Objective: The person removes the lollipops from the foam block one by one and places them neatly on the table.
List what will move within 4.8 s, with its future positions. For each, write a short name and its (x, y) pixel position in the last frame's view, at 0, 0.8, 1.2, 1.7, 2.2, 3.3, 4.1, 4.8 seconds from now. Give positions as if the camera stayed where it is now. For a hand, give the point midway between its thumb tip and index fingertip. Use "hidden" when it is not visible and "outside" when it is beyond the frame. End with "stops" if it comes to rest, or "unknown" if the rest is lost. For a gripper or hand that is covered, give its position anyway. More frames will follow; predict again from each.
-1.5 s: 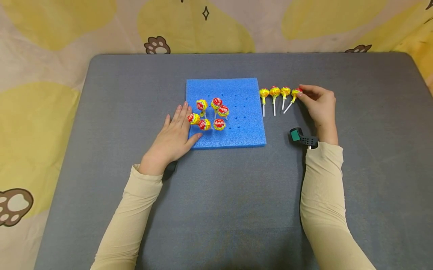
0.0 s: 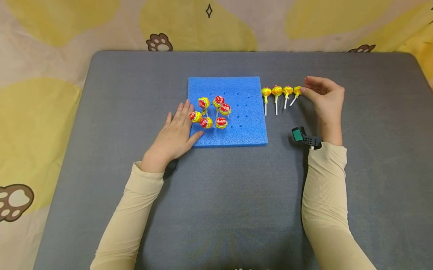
yellow and red wrapped lollipop: (225, 110) (225, 110) (225, 110) (225, 110) (225, 110) (231, 104) (253, 90) (280, 80)
right hand: (300, 83) (269, 89) (253, 95) (235, 107) (227, 111) (230, 105) (253, 91) (280, 81)

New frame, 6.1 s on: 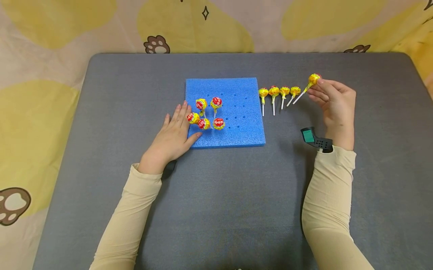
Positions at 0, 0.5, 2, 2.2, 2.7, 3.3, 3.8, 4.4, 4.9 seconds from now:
yellow and red wrapped lollipop: (314, 79) (313, 89) (306, 95) stops
right hand: (314, 80) (314, 89) (308, 92) (307, 93) (309, 93) (308, 94) (311, 92) (305, 83) (271, 89)

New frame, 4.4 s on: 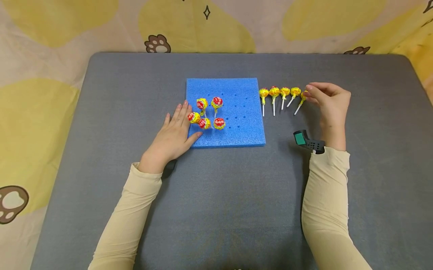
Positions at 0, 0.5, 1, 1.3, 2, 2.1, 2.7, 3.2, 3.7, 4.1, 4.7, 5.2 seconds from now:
yellow and red wrapped lollipop: (219, 124) (219, 124) (219, 124) (219, 124) (219, 124) (219, 124) (220, 118) (234, 111) (251, 114) (266, 116) (273, 114) (272, 120)
right hand: (306, 84) (272, 90) (250, 100) (237, 110) (221, 121) (220, 123) (221, 121) (236, 113) (252, 114) (267, 115) (273, 113) (272, 120)

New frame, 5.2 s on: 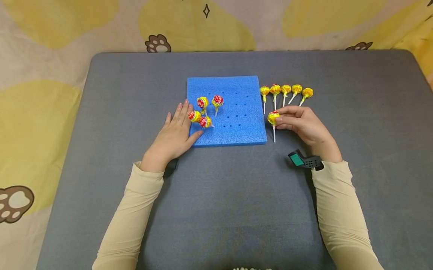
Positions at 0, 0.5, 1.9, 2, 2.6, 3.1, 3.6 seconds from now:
right hand: (273, 117) (270, 123) (276, 121) (276, 121) (273, 113) (255, 110) (231, 105)

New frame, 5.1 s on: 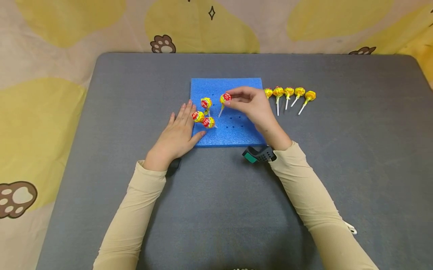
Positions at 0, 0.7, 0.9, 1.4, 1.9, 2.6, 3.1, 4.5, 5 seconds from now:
yellow and red wrapped lollipop: (225, 99) (245, 94) (255, 94) (269, 101) (278, 105) (287, 115) (285, 121) stops
right hand: (223, 99) (243, 94) (254, 93) (269, 99) (278, 101) (285, 113) (284, 120) (284, 121) (286, 118)

